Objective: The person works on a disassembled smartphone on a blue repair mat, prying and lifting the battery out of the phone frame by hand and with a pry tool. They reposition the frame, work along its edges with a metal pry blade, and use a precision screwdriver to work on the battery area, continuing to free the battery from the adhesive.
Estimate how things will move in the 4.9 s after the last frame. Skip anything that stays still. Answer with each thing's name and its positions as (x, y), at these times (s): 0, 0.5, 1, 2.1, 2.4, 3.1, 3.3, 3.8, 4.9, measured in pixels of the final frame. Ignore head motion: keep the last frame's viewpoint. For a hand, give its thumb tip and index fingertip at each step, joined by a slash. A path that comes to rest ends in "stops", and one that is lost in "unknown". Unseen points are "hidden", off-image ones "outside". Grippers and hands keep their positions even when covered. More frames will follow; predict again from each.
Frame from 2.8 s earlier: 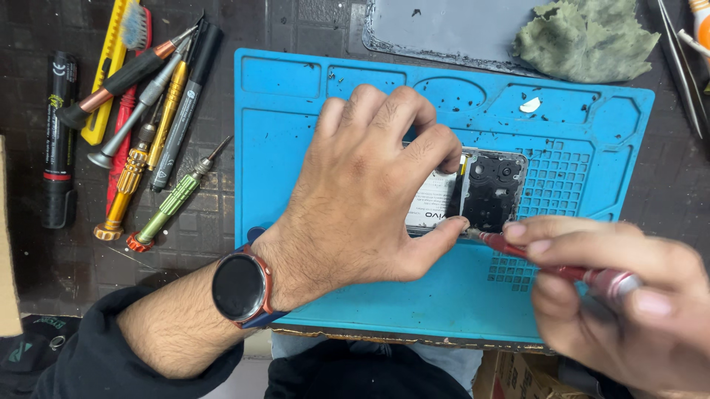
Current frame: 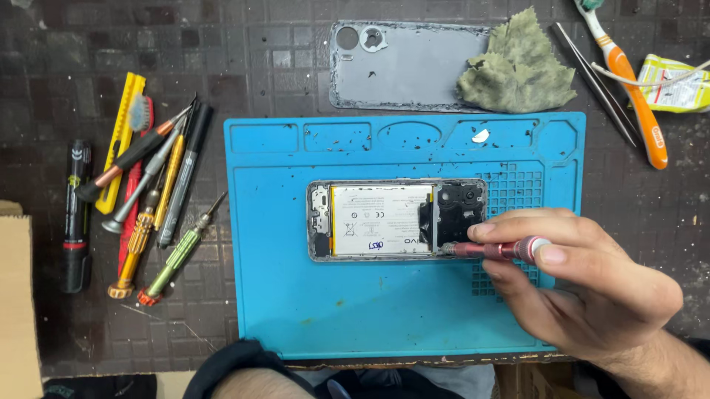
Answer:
red precision screwdriver: (496, 250) (495, 262) (485, 265) (489, 270) (488, 264) (478, 276) (483, 274) (483, 272) (525, 257)
right hand: (492, 267)/(539, 236) (485, 274)/(532, 254) (482, 274)/(514, 270) (473, 282)/(520, 267) (474, 276)/(520, 263) (459, 296)/(502, 280) (461, 282)/(501, 275) (463, 280)/(505, 276) (545, 252)/(609, 256)

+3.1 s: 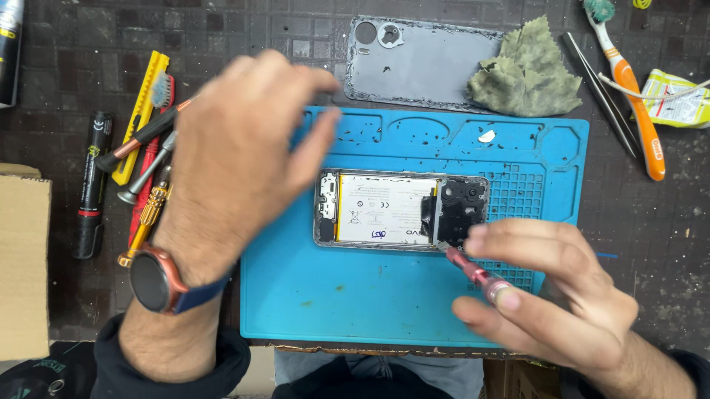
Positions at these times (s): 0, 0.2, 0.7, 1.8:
red precision screwdriver: (475, 273) (480, 271) (479, 268) (521, 258)
left hand: (336, 118)/(327, 94) (311, 110)/(308, 98) (326, 127)/(317, 119) (417, 192)/(426, 219)
right hand: (455, 291)/(498, 275) (458, 279)/(497, 272) (460, 276)/(501, 272) (541, 255)/(602, 261)

